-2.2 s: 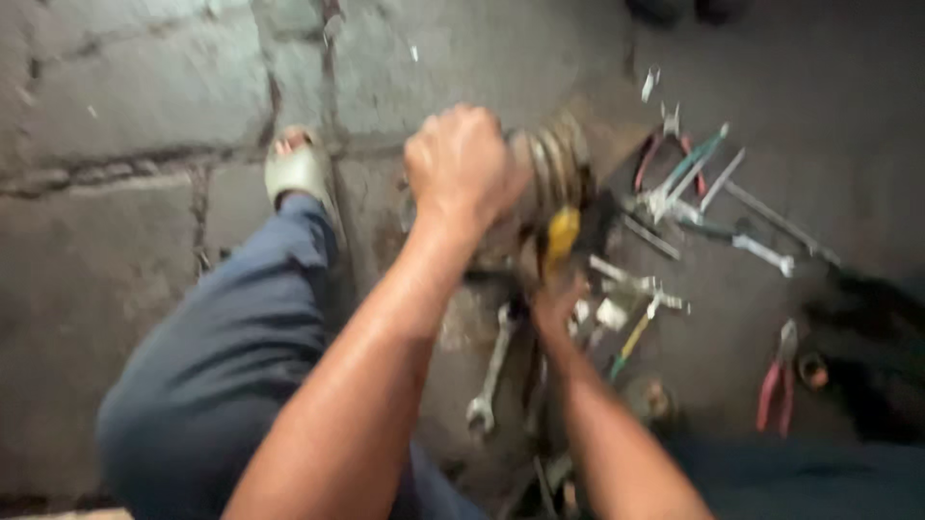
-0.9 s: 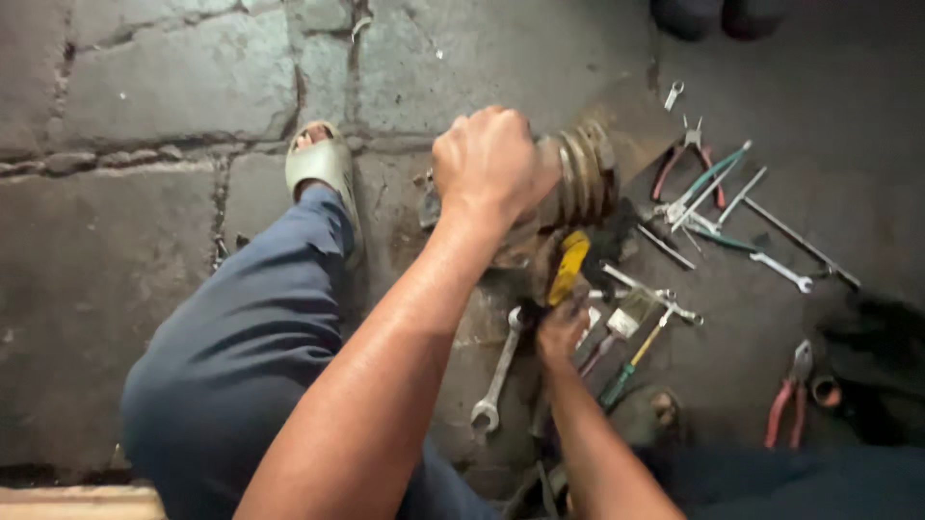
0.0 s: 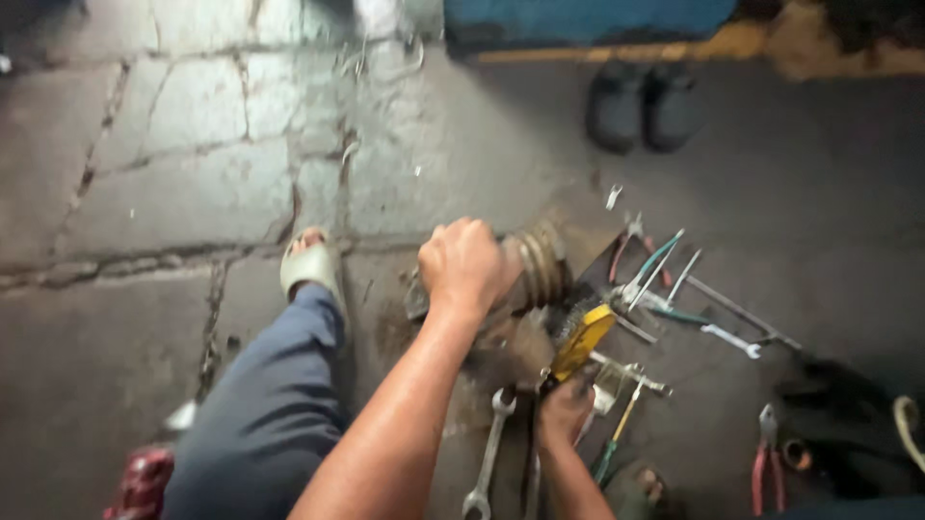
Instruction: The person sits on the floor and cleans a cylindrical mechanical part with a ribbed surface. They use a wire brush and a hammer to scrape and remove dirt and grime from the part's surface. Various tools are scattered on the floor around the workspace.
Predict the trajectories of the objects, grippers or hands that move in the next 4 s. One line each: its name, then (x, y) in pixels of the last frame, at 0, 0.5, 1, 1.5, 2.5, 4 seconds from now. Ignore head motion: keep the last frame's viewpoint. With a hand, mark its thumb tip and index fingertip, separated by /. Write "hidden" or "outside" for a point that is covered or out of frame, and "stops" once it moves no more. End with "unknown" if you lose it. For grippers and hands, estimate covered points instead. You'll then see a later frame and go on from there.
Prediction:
ribbed metal mechanical part: (506, 277) (534, 290) (487, 299) (468, 298) (459, 278) (475, 300)
yellow wire brush: (581, 344) (781, 142) (586, 340) (577, 328) (557, 300) (585, 424)
left hand: (506, 241)/(481, 250) (516, 269)/(496, 268) (484, 250)/(450, 233) (452, 236)/(426, 237) (460, 234)/(444, 244) (503, 247)/(481, 244)
right hand: (559, 366)/(556, 364) (811, 242)/(788, 280) (716, 376)/(729, 360) (764, 310)/(773, 307) (563, 369)/(576, 336) (599, 485)/(604, 474)

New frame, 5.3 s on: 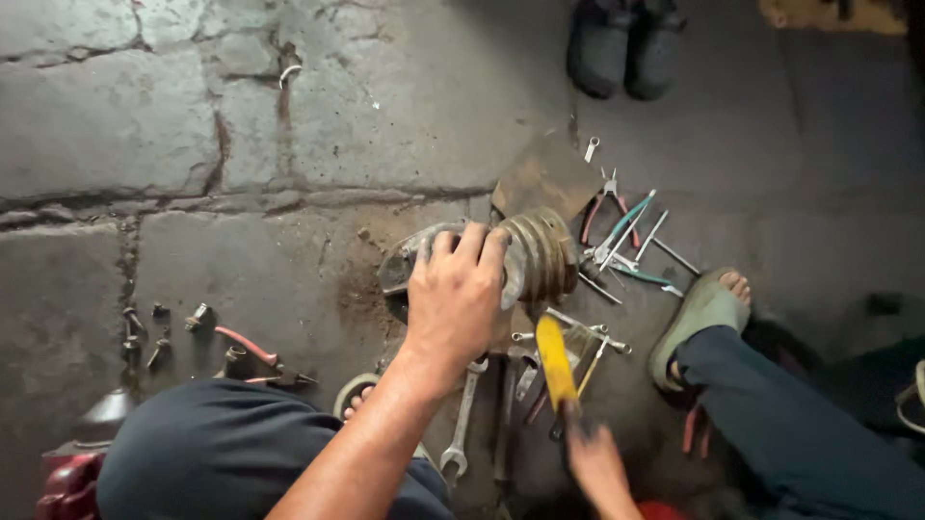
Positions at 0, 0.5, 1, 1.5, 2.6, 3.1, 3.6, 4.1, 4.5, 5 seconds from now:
ribbed metal mechanical part: (491, 269) (486, 274) (486, 274) (480, 276) (467, 279) (475, 269) (473, 271) (485, 284) (476, 290) (493, 278)
yellow wire brush: (556, 368) (557, 341) (459, 452) (421, 369) (221, 427) hidden hidden (515, 225) (403, 432) (659, 451)
left hand: (499, 278)/(501, 230) (498, 275)/(506, 236) (505, 290)/(514, 228) (506, 287)/(522, 234) (502, 289)/(513, 239) (509, 282)/(516, 234) (505, 286)/(511, 237) (515, 300)/(517, 239) (510, 300)/(518, 243) (507, 294)/(511, 233)
right hand: (575, 412)/(577, 424) (595, 353)/(592, 336) (607, 342)/(648, 337) (598, 271)/(593, 259) (594, 312)/(591, 283) (621, 386)/(615, 324) (665, 319)/(663, 286) (613, 185)/(610, 170) (590, 297)/(584, 264) (648, 373)/(671, 385)

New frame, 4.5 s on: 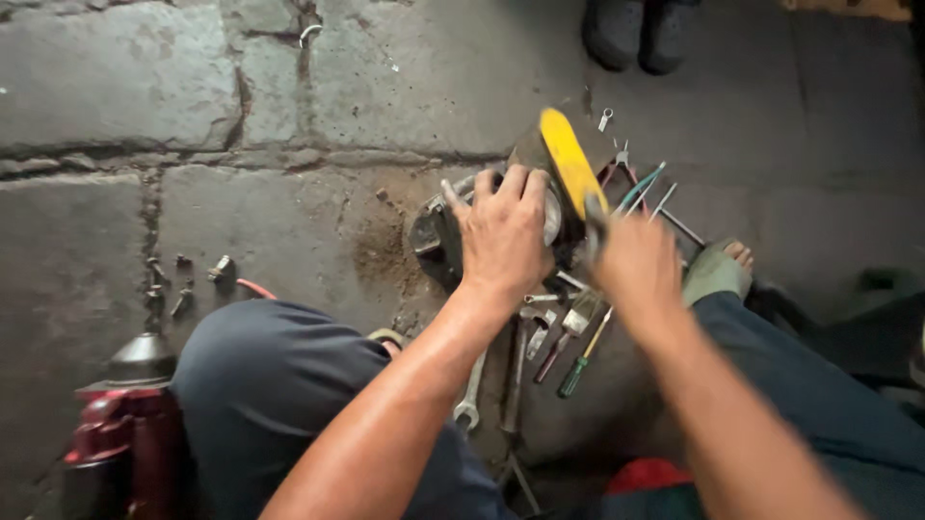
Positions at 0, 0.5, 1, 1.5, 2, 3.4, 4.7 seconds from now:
ribbed metal mechanical part: (499, 228) (514, 218) (518, 214) (523, 213) (547, 198) (519, 225) (531, 188)
yellow wire brush: (572, 166) (659, 358) (644, 359) stops
paintbrush with dark red handle: (571, 328) (571, 328) (568, 328) (597, 326) (682, 255) (743, 263) (667, 141)
left hand: (530, 238)/(539, 182) (526, 236)/(533, 174) (523, 233)/(531, 171) (527, 232)/(537, 170) (543, 237)/(568, 156) (589, 233)/(612, 171) (572, 236)/(552, 160)
right hand: (597, 243)/(591, 213) (638, 332)/(658, 345) (552, 342)/(570, 350) (565, 330)/(579, 347) (626, 283)/(614, 277) (720, 313)/(738, 277) (638, 236)/(633, 229)

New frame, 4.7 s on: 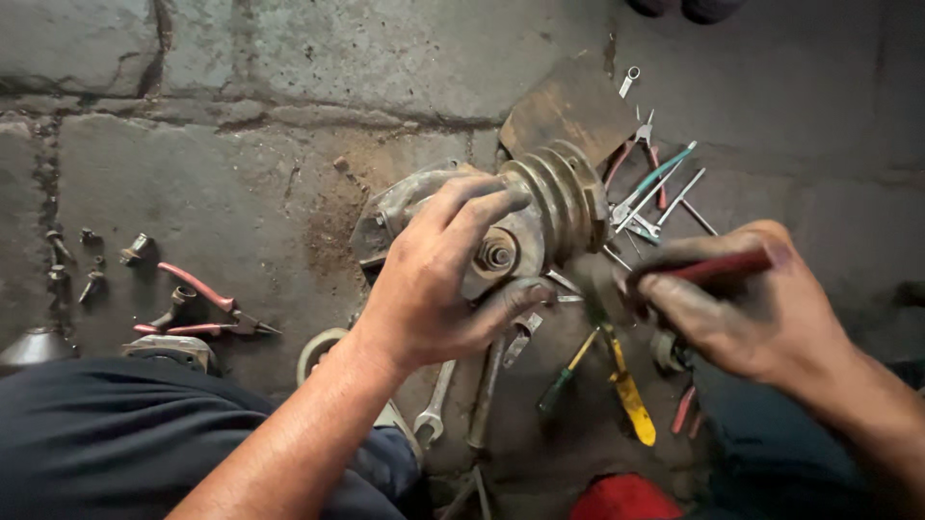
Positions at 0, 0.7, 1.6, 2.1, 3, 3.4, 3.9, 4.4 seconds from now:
ribbed metal mechanical part: (488, 224) (476, 234) (484, 234) (488, 242) (508, 239) (504, 242) (514, 235) (529, 225)
paintbrush with dark red handle: (665, 277) (687, 195) (653, 104) (635, 47) (567, 219) (559, 172) (675, 57) (577, 190)
left hand: (542, 294)/(520, 189) (528, 271)/(511, 191) (511, 308)/(512, 171) (515, 301)/(493, 158) (510, 303)/(434, 141) (510, 295)/(432, 129) (500, 284)/(454, 127) (499, 252)/(475, 153)
right hand: (644, 285)/(640, 269) (664, 202)/(660, 180) (629, 98)/(645, 63) (648, 59)/(628, 47) (568, 120)/(562, 141) (565, 170)/(579, 151) (699, 89)/(661, 89) (616, 197)/(597, 211)

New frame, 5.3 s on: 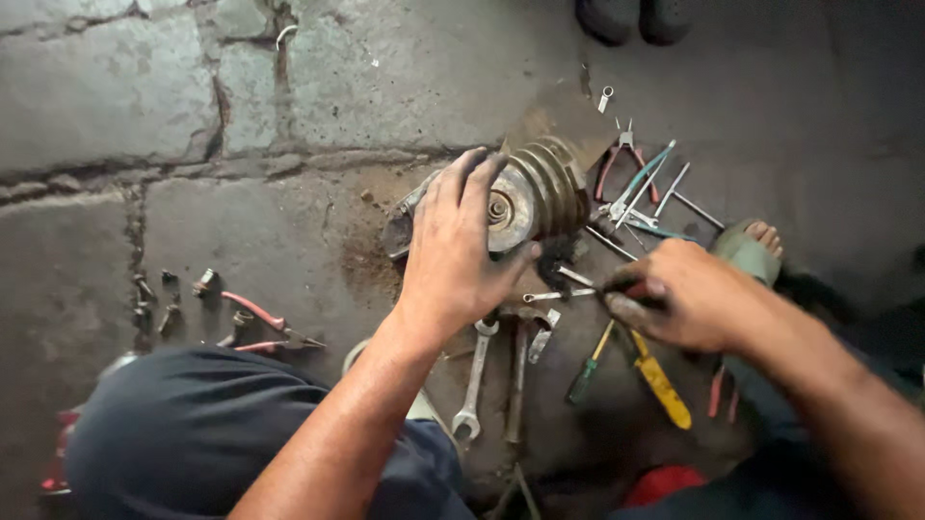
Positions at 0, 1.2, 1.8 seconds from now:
yellow wire brush: (658, 381) (658, 381) (670, 396)
paintbrush with dark red handle: (622, 286) (558, 334) (568, 344)
left hand: (530, 248)/(496, 151) (521, 176)/(500, 151) (518, 169)/(477, 168)
right hand: (606, 305)/(598, 285) (586, 390)/(571, 331) (638, 338)/(663, 327)

